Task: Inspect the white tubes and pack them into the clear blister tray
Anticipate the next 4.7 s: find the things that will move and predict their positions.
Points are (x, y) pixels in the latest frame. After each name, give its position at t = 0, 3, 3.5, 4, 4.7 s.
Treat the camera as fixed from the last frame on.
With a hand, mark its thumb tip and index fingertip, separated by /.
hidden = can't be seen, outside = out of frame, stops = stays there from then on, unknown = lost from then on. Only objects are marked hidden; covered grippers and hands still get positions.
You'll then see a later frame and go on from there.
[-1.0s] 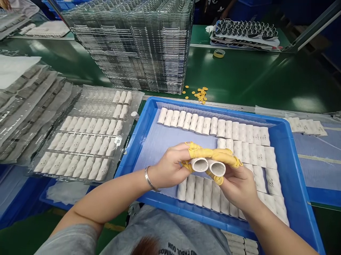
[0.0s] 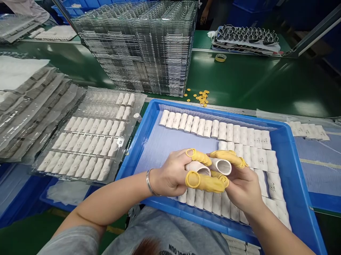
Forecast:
white tube: (198, 169) hidden hidden hidden (113, 110)
white tube: (221, 166) hidden hidden hidden (119, 111)
white tube: hidden hidden hidden (265, 175) (204, 162)
white tube: (261, 181) hidden hidden (279, 177) (219, 162)
left hand: (201, 182)/(208, 180) (114, 107)/(110, 105) (119, 112)/(116, 112) (135, 109)/(137, 104) (215, 166)/(209, 143)

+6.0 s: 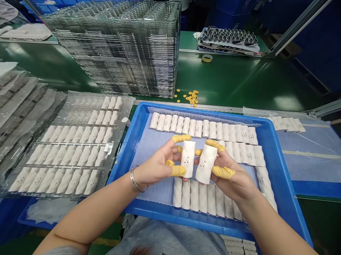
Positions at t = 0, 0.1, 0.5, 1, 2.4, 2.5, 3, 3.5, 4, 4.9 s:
white tube: (188, 159) (190, 161) (190, 163) (191, 162) (186, 167) (187, 165) (190, 165) (190, 162) (189, 164) (182, 166)
white tube: (206, 164) (204, 166) (204, 165) (204, 165) (200, 168) (201, 167) (202, 167) (202, 165) (202, 167) (196, 171)
left hand: (190, 172)/(192, 140) (191, 176)/(193, 141) (191, 180)/(195, 143) (190, 181)/(194, 139) (190, 173)/(196, 144) (189, 170)/(194, 140) (191, 172)/(194, 144) (190, 166)/(192, 140) (189, 170)/(193, 142) (187, 156)/(187, 154)
right hand: (212, 165)/(206, 143) (212, 167)/(207, 144) (210, 164)/(205, 142) (210, 166)/(204, 141) (206, 170)/(204, 145) (207, 170)/(203, 144) (207, 165)/(205, 142) (208, 163)/(205, 142) (208, 168)/(204, 143) (203, 172)/(200, 150)

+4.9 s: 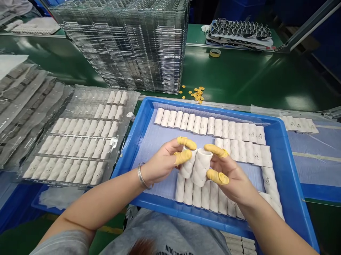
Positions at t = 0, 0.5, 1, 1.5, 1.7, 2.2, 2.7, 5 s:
white tube: (188, 162) (191, 163) (195, 162) (196, 160) (195, 160) (194, 159) (199, 166) hidden
white tube: (201, 167) (205, 166) (206, 165) (207, 164) (207, 163) (205, 163) (213, 166) hidden
left hand: (193, 152)/(192, 150) (195, 163)/(201, 140) (196, 164)/(199, 141) (195, 162)/(198, 137) (197, 166)/(200, 139) (195, 164)/(199, 138) (198, 173)/(208, 161) (96, 103)/(92, 101)
right hand: (209, 169)/(207, 147) (214, 166)/(209, 142) (215, 162)/(213, 141) (217, 160)/(213, 140) (217, 158)/(214, 139) (215, 163)/(213, 140) (206, 171)/(209, 156) unknown

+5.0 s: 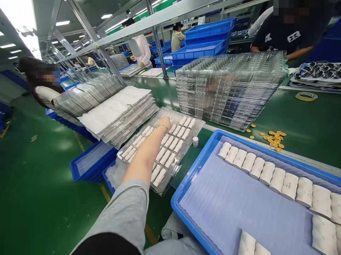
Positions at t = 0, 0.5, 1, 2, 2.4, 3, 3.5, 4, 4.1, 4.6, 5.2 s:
white tube: hidden hidden hidden (338, 253) (313, 240) (309, 241) (313, 244) (323, 249) (324, 250) (312, 248) (316, 250)
left hand: (172, 123)/(169, 121) (168, 122)/(165, 119) (178, 121)/(176, 113) outside/(322, 216) outside/(311, 213) outside/(306, 212) outside/(311, 213) outside/(313, 211) outside/(316, 212) outside/(316, 222) outside/(318, 216)

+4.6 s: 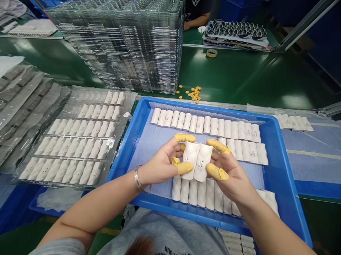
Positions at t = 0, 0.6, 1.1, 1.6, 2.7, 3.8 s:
left hand: (194, 169)/(195, 142) (195, 179)/(197, 137) (195, 176)/(196, 136) (194, 171)/(197, 136) (191, 164)/(196, 139) (194, 166)/(194, 137)
right hand: (208, 162)/(208, 140) (212, 165)/(212, 140) (211, 166)/(211, 141) (211, 166)/(211, 140) (213, 161)/(213, 138) (205, 169)/(211, 139)

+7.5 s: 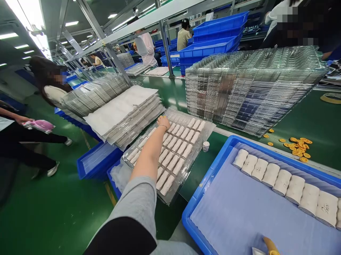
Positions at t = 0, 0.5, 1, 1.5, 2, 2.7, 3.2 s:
left hand: (172, 122)/(168, 118) (227, 157)/(233, 148) outside outside outside outside outside

